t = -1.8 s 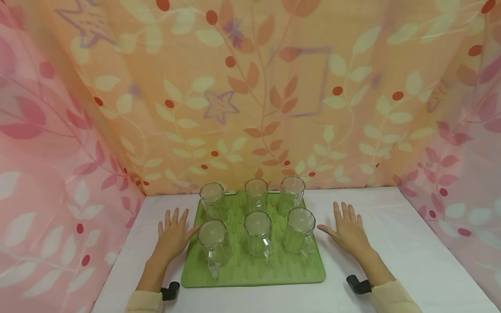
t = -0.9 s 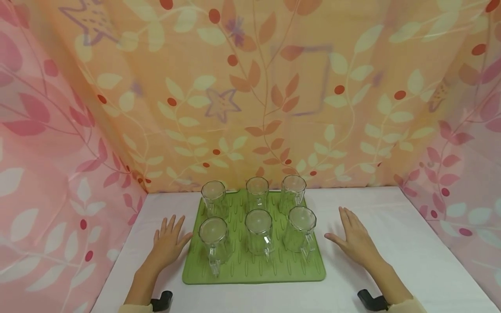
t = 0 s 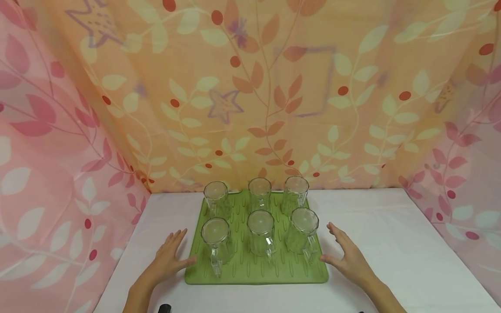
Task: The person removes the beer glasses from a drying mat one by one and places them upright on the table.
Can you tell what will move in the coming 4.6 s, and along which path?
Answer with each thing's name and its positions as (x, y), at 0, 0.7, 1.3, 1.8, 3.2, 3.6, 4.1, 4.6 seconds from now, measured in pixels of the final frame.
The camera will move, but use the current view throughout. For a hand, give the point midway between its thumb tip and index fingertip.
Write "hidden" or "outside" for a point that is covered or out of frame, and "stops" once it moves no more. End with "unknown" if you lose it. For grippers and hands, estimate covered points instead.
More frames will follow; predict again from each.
clear glass beer mug: (302, 230) (302, 230) (302, 230) (302, 230) (304, 230) (311, 228) (318, 225) (321, 221)
left hand: (189, 246) (191, 261) (193, 267) stops
right hand: (324, 241) (315, 249) (309, 254) (309, 253) (320, 248) (329, 246) (338, 243) (342, 238)

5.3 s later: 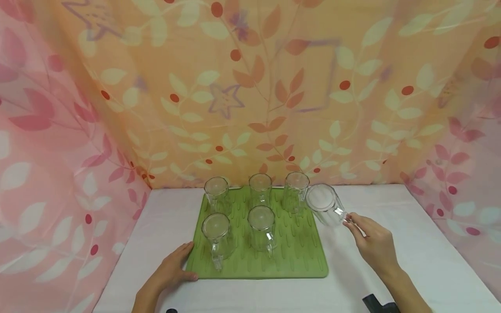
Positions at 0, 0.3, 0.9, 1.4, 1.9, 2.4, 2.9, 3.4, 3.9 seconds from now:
clear glass beer mug: (326, 205) (327, 200) (323, 193) (319, 189) (312, 186) (309, 185) (304, 188) (299, 189) (293, 190)
right hand: (347, 221) (347, 216) (344, 207) (338, 203) (329, 202) (324, 201) (319, 204) (314, 208) (312, 208)

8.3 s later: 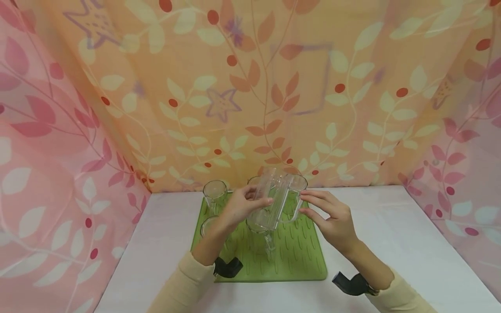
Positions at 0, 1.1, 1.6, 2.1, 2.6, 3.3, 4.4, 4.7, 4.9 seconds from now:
clear glass beer mug: (271, 199) (267, 207) (267, 207) (267, 209) (268, 208) (271, 201) (293, 185) (299, 179) (303, 175)
left hand: (267, 193) (262, 206) (262, 209) (264, 211) (266, 210) (263, 208) (250, 212) (241, 216) (234, 217)
right hand: (301, 207) (299, 206) (296, 208) (295, 210) (295, 211) (299, 207) (321, 192) (328, 187) (332, 183)

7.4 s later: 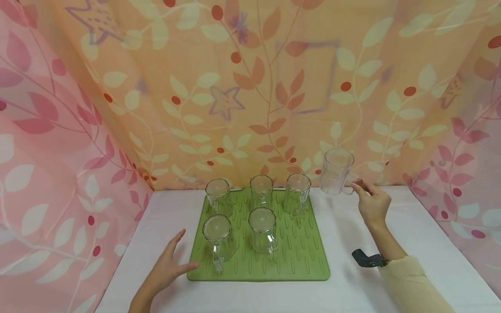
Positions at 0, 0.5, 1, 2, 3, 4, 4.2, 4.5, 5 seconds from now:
clear glass beer mug: (337, 172) (338, 176) (336, 182) stops
left hand: (190, 247) (193, 256) (195, 261) stops
right hand: (356, 181) (356, 186) (350, 191) (348, 196) (346, 213) (314, 225) (304, 229) (291, 235) (278, 244)

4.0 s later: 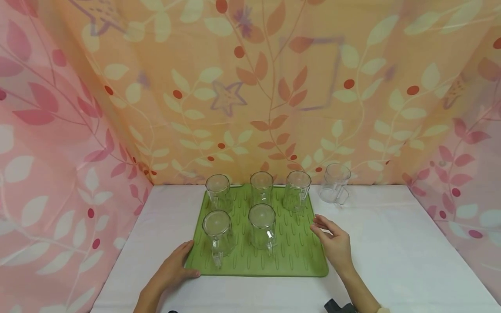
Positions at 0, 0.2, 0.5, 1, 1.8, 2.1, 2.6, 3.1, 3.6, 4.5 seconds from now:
clear glass beer mug: (262, 226) (262, 226) (262, 226) (262, 226) (262, 226) (263, 227) (266, 226) (270, 226) (268, 225) (273, 222)
right hand: (313, 222) (303, 226) (290, 232) (277, 240) (267, 248) (272, 245) (281, 239) (285, 238) (285, 237) (291, 234)

